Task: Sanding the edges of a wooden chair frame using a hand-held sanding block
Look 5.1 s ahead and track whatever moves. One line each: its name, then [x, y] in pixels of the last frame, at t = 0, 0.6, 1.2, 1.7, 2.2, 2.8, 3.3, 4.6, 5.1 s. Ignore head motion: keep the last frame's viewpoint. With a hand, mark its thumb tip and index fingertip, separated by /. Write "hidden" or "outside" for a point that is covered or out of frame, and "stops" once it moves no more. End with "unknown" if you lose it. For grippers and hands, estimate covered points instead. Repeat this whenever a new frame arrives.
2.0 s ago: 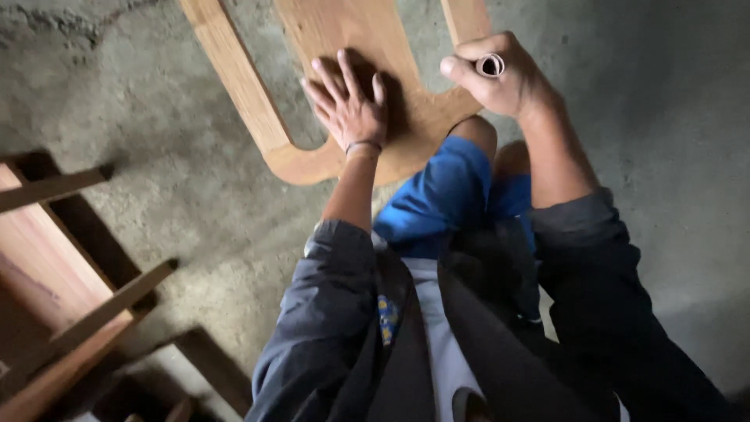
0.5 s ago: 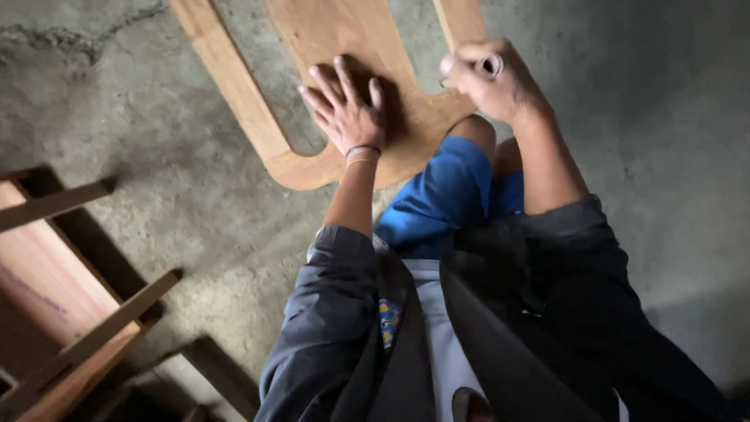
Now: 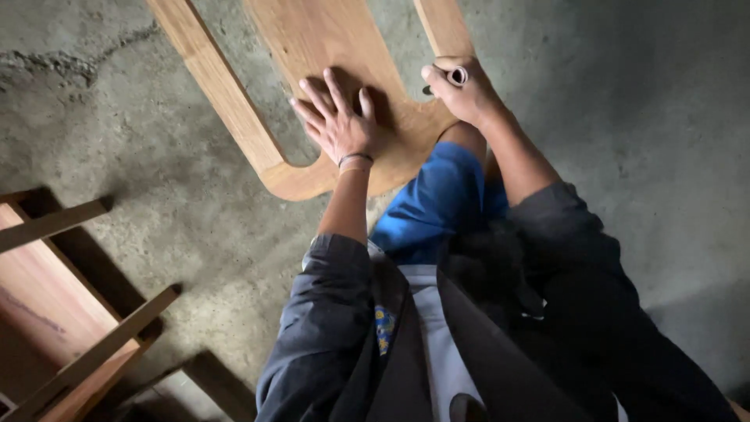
rolled sandpaper sanding stick: [451, 79] [449, 86] [425, 92] [452, 90] [435, 74] [450, 78] [434, 69] [453, 79] [470, 69]
right hand: [426, 69]/[446, 94] [413, 87]/[447, 101] [395, 92]/[431, 95] [410, 87]/[427, 110] [399, 69]/[420, 86] [414, 74]/[435, 95] [400, 66]/[423, 83] [416, 88]/[457, 92] [435, 68]/[460, 92]

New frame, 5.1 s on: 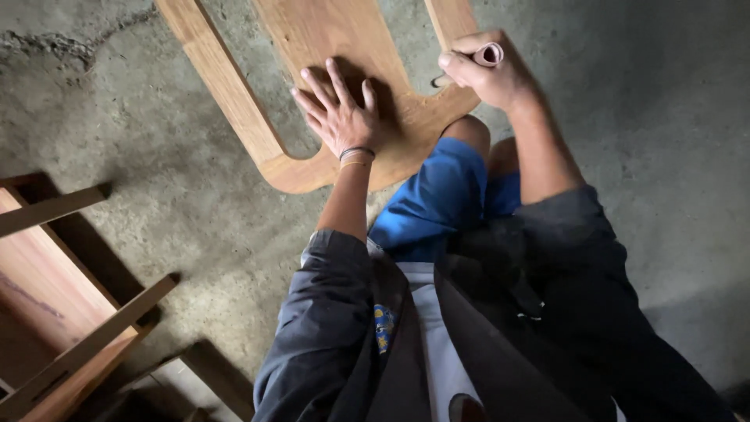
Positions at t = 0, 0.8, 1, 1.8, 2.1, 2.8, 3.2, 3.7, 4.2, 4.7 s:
rolled sandpaper sanding stick: [478, 61] [469, 62] [449, 64] [440, 67] [439, 65] [473, 60] [464, 57] [452, 71] [441, 72] [460, 84]
right hand: [442, 59]/[467, 85] [431, 52]/[464, 77] [420, 62]/[451, 77] [413, 64]/[447, 74] [417, 56]/[442, 75] [440, 46]/[451, 76] [429, 47]/[455, 69] [426, 62]/[440, 86] [411, 70]/[438, 90] [417, 86]/[455, 99]

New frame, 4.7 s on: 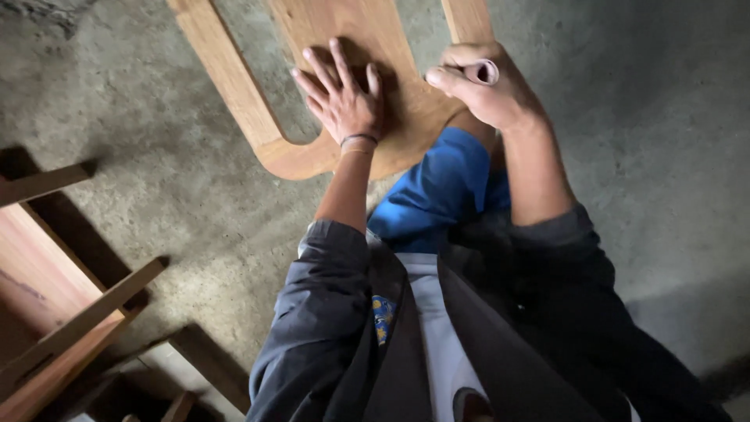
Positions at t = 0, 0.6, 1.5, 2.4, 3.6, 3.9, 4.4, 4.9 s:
rolled sandpaper sanding stick: [478, 74] [454, 53] [459, 55] [455, 57] [477, 53] [480, 48] [470, 53] [477, 60]
right hand: [432, 74]/[472, 89] [413, 48]/[436, 68] [415, 50]/[444, 73] [422, 57]/[446, 73] [444, 54]/[482, 65] [448, 45]/[484, 60] [438, 52]/[476, 60] [438, 64]/[481, 72]

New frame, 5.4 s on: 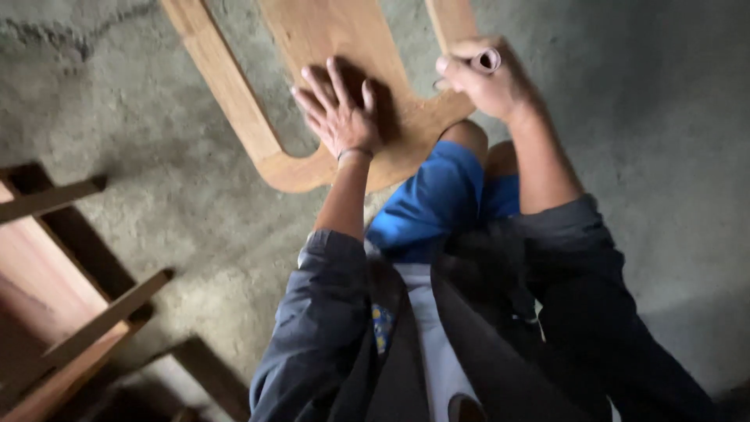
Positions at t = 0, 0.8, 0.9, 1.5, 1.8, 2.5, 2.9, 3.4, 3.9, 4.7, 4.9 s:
rolled sandpaper sanding stick: [476, 64] [466, 77] [451, 84] [469, 82] [447, 76] [433, 82] [434, 73] [450, 73] [455, 82] [456, 81] [462, 72]
right hand: [439, 62]/[454, 85] [426, 81]/[463, 95] [421, 81]/[454, 93] [427, 69]/[455, 100] [413, 60]/[442, 85] [397, 71]/[419, 93] [401, 60]/[425, 81] [410, 62]/[442, 89] [409, 79]/[438, 100] [416, 73]/[448, 96] [429, 58]/[447, 81]

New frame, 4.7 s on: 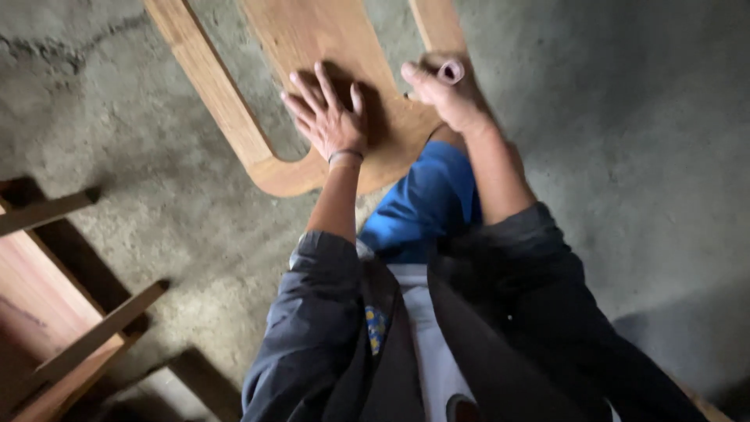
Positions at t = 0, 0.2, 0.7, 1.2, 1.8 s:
rolled sandpaper sanding stick: [443, 76] [449, 67] [533, 48] [544, 48] [494, 42]
left hand: [356, 88]/[315, 66] [361, 82]/[322, 59] [461, 92]/[438, 76] [471, 105]/[437, 79] [363, 91]/[337, 64]
right hand: [404, 69]/[435, 91] [416, 54]/[435, 76] [527, 7]/[525, 55] [548, 6]/[533, 55] [457, 18]/[470, 56]

